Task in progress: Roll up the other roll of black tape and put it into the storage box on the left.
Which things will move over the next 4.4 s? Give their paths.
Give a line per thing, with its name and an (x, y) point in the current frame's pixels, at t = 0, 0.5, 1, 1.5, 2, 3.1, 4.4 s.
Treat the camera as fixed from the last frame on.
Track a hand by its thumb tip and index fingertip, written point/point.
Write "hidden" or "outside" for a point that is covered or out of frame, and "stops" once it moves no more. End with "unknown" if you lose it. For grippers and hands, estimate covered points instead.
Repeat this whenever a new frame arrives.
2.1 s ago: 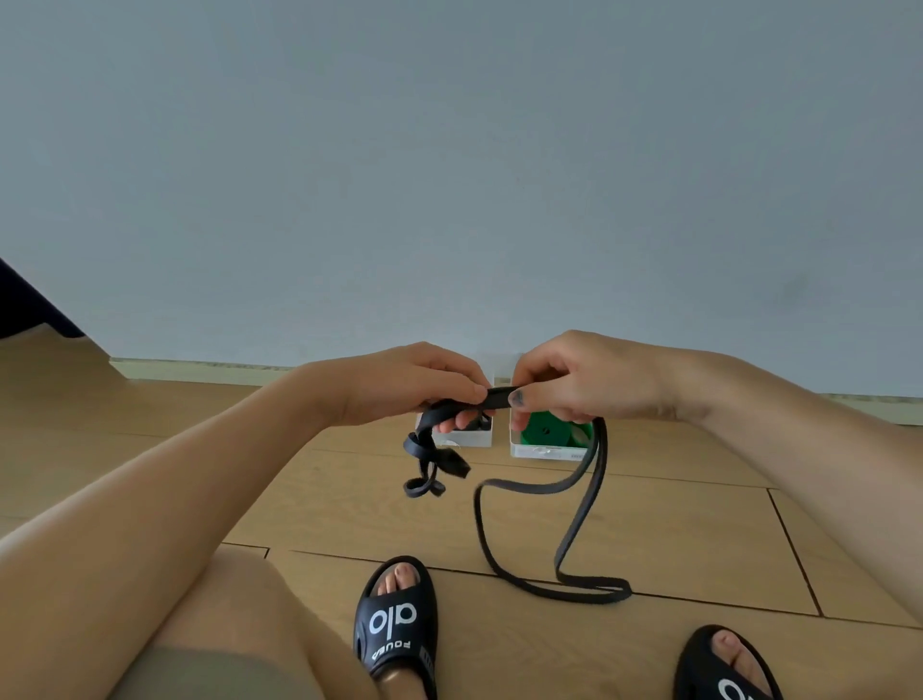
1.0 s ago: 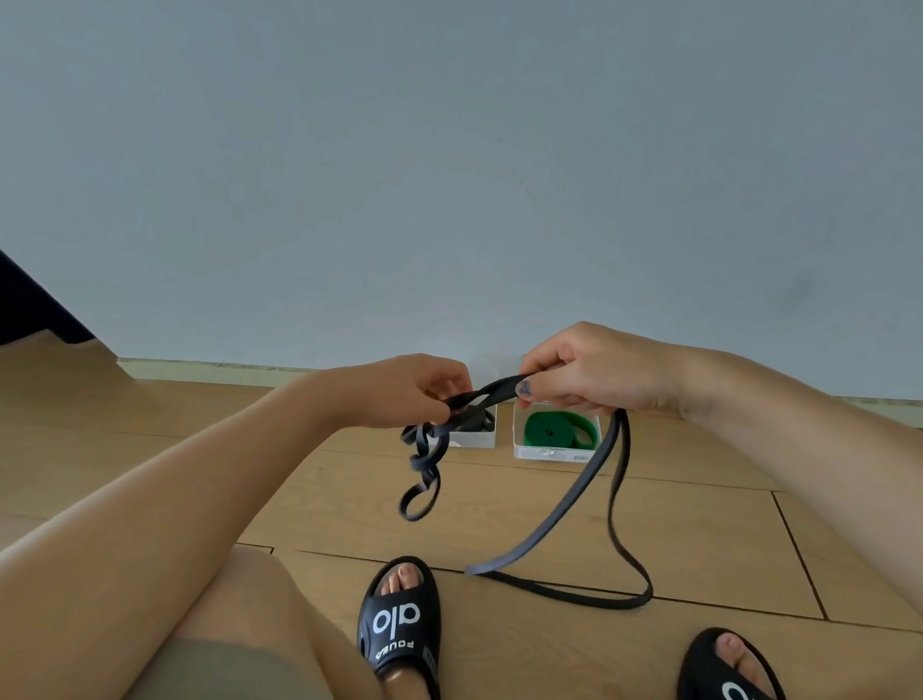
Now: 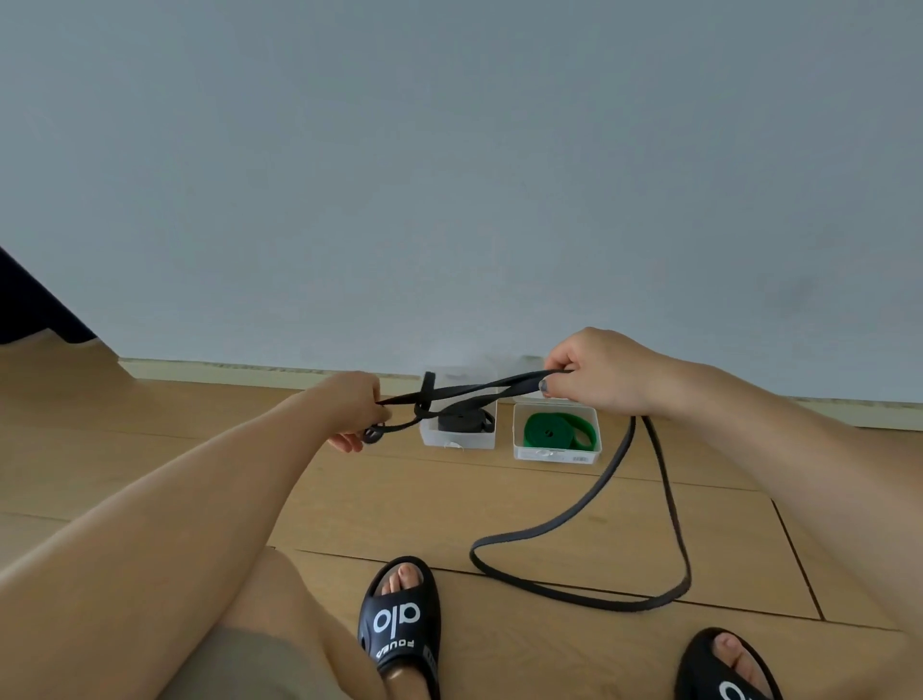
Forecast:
long black elastic band: (519, 382) (554, 376) (572, 364) (572, 370) (533, 370) (521, 367) (533, 363)
left hand: (385, 407)/(378, 413) (399, 416)/(413, 407) (334, 407)/(334, 422) (505, 394)/(517, 352) (503, 372)/(518, 373) (487, 356)/(489, 365) (450, 371)/(439, 383)
right hand: (541, 381)/(554, 400) (585, 375)/(597, 396) (609, 366)/(625, 383) (547, 374)/(560, 394) (541, 372)/(559, 389) (534, 369)/(544, 388) (549, 365)/(560, 387)

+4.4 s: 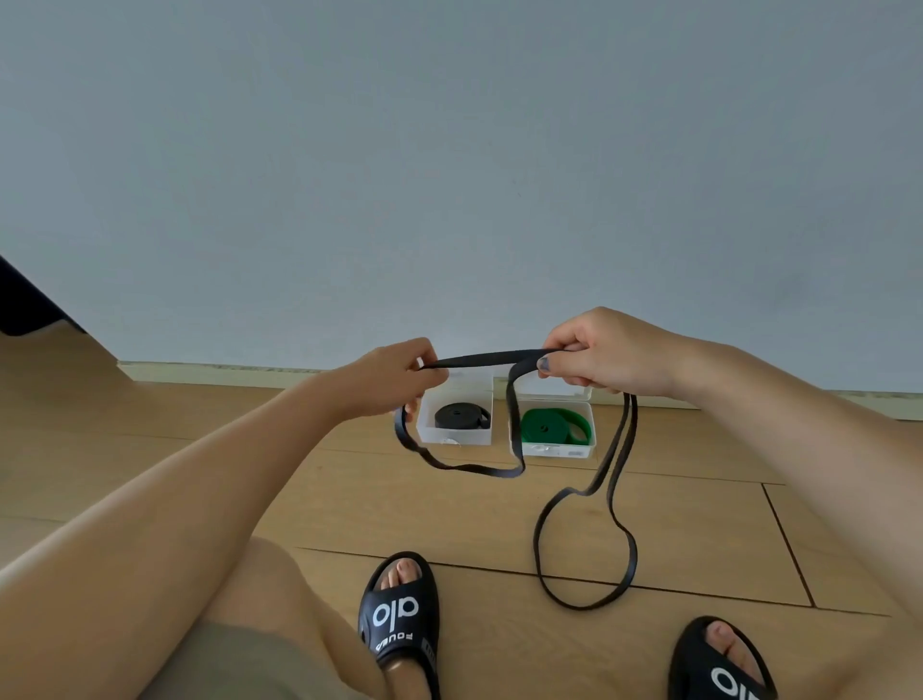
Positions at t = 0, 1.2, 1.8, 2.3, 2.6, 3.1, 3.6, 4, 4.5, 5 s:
long black elastic band: (522, 359) (514, 366) (518, 372) (511, 365) (508, 379) (509, 375) (523, 385) (561, 374) (547, 435) (565, 402)
left hand: (442, 369)/(432, 380) (478, 378)/(503, 343) (522, 382)/(521, 385) (502, 373)/(503, 383) (490, 363)/(485, 403) (495, 358)/(490, 401) (500, 359)/(495, 401) (467, 367)/(459, 403) (505, 370)/(487, 405) (447, 366)/(425, 398)
right hand: (538, 361)/(548, 382) (523, 368)/(530, 389) (533, 378)/(539, 397) (524, 361)/(534, 392) (528, 376)/(539, 400) (498, 342)/(522, 391) (492, 344)/(515, 410) (534, 347)/(537, 401) (485, 341)/(493, 415) (531, 354)/(551, 410)

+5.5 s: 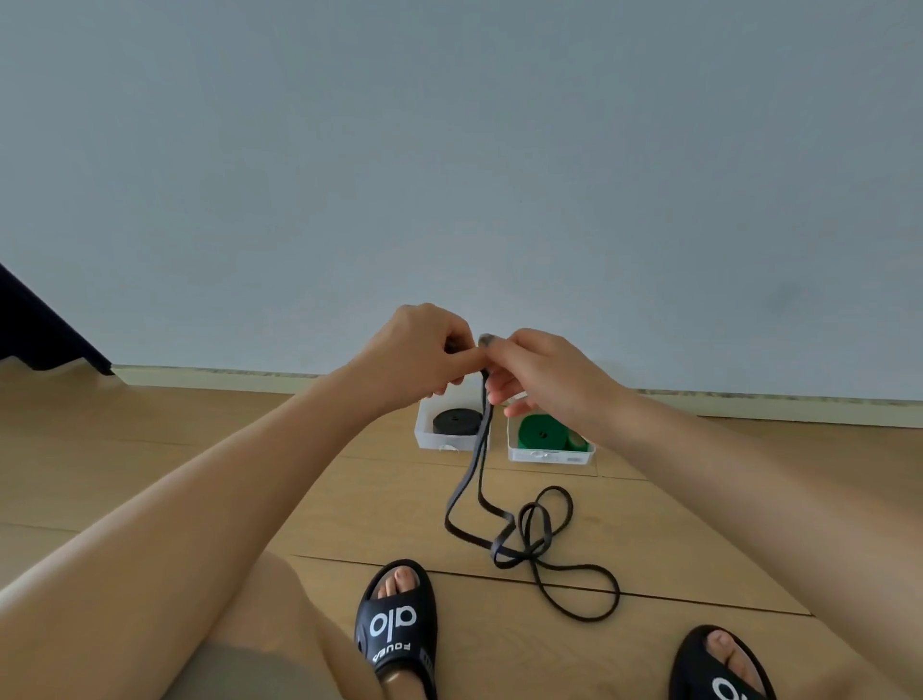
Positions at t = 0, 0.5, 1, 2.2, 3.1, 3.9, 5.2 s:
long black elastic band: (482, 433) (496, 422) (486, 417) (499, 414) (502, 405) (471, 399) (473, 397)
left hand: (486, 346)/(466, 366) (514, 359)/(487, 355) (514, 355)/(477, 357) (515, 338)/(507, 337) (515, 325)/(506, 324) (495, 318)/(496, 312) (491, 322)/(488, 315)
right hand: (482, 337)/(487, 372) (485, 318)/(490, 352) (495, 317)/(492, 348) (508, 334)/(515, 333) (514, 310)/(525, 309) (492, 322)/(489, 334) (488, 325)/(495, 335)

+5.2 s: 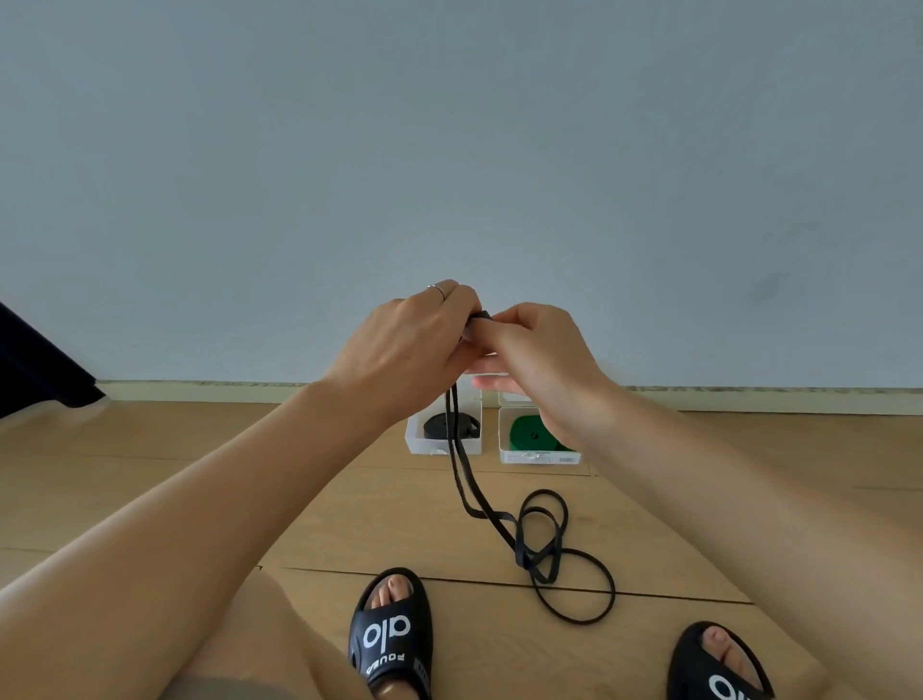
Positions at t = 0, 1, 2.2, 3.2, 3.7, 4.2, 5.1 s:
long black elastic band: (453, 404) (460, 382) (478, 356) (465, 358) (482, 343) (482, 343) (484, 353)
left hand: (468, 327)/(466, 320) (482, 320)/(475, 323) (476, 303)/(468, 325) (460, 335)/(484, 367) (463, 335)/(463, 364) (465, 320)/(473, 343) (476, 341)/(478, 352)
right hand: (465, 330)/(474, 340) (477, 310)/(469, 316) (495, 271)/(431, 334) (460, 372)/(464, 352) (511, 357)/(513, 350) (475, 301)/(444, 363) (478, 323)/(451, 350)

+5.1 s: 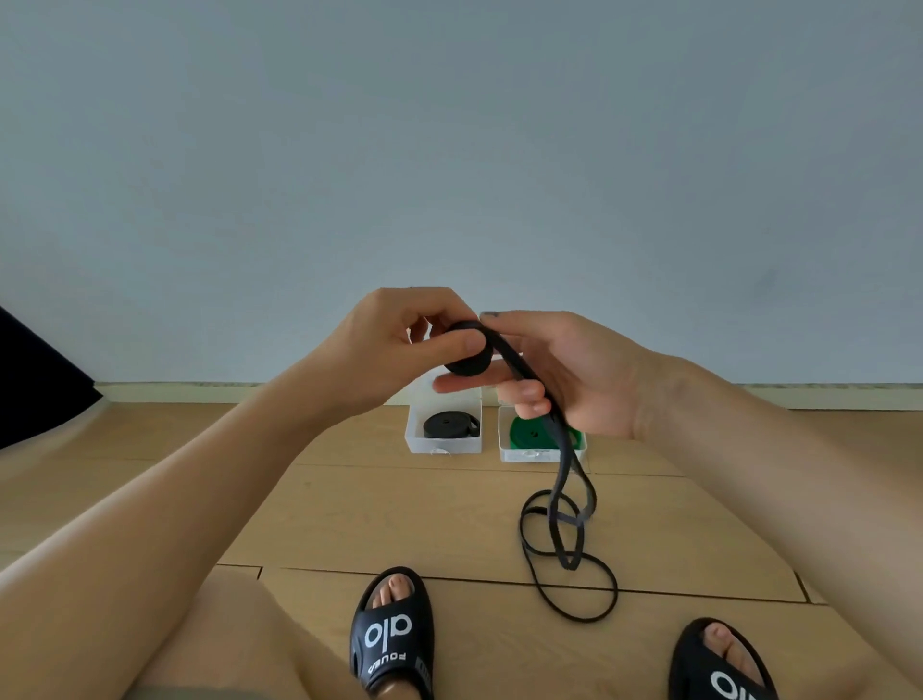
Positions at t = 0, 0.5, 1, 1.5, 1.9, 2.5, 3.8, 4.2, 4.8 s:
long black elastic band: (483, 351) (481, 350) (477, 354) (478, 371) (480, 375) (471, 372) (482, 393) (478, 394) (476, 381)
left hand: (475, 338)/(477, 350) (469, 336)/(478, 355) (468, 336)/(477, 353) (469, 354)/(466, 367) (474, 354)/(473, 367) (472, 352)/(472, 367) (480, 373)/(475, 376) (477, 369)/(476, 374) (483, 358)/(481, 365)
right hand: (477, 320)/(450, 348) (466, 309)/(439, 347) (467, 313)/(435, 348) (463, 331)/(442, 364) (460, 335)/(447, 370) (472, 342)/(445, 362) (458, 353)/(450, 390) (461, 345)/(452, 387) (472, 335)/(454, 375)

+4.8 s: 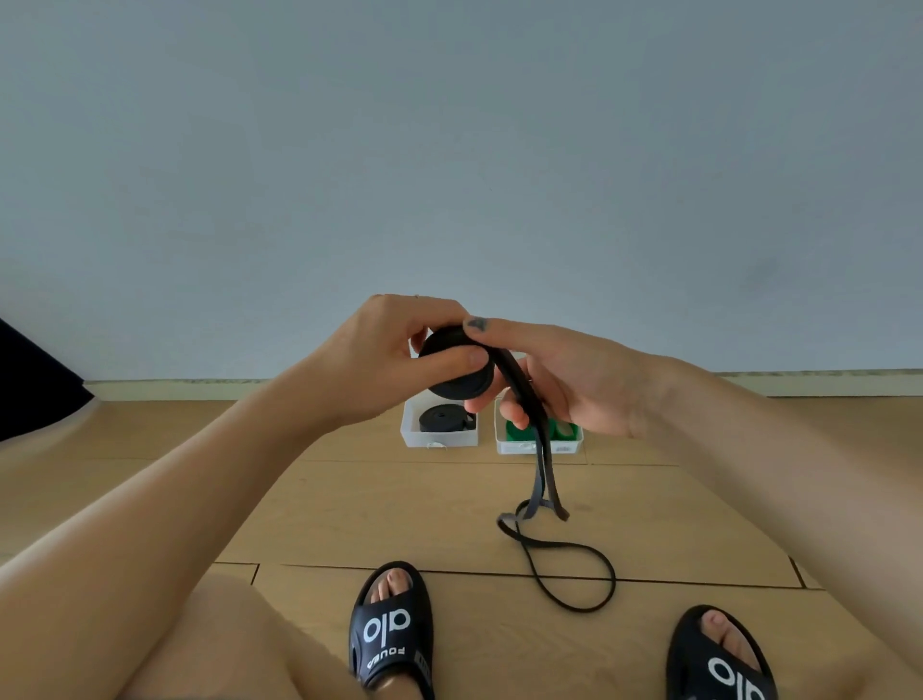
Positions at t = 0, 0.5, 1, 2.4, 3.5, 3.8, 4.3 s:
left hand: (477, 352)/(476, 358) (473, 343)/(483, 349) (473, 339)/(486, 341) (463, 345)/(467, 354) (462, 339)/(475, 348) (472, 360)/(472, 367) (474, 353)/(472, 363)
right hand: (465, 328)/(448, 369) (477, 325)/(449, 362) (477, 328)/(449, 357) (477, 316)/(450, 377) (471, 341)/(451, 367) (466, 343)/(457, 384) (469, 332)/(456, 387)

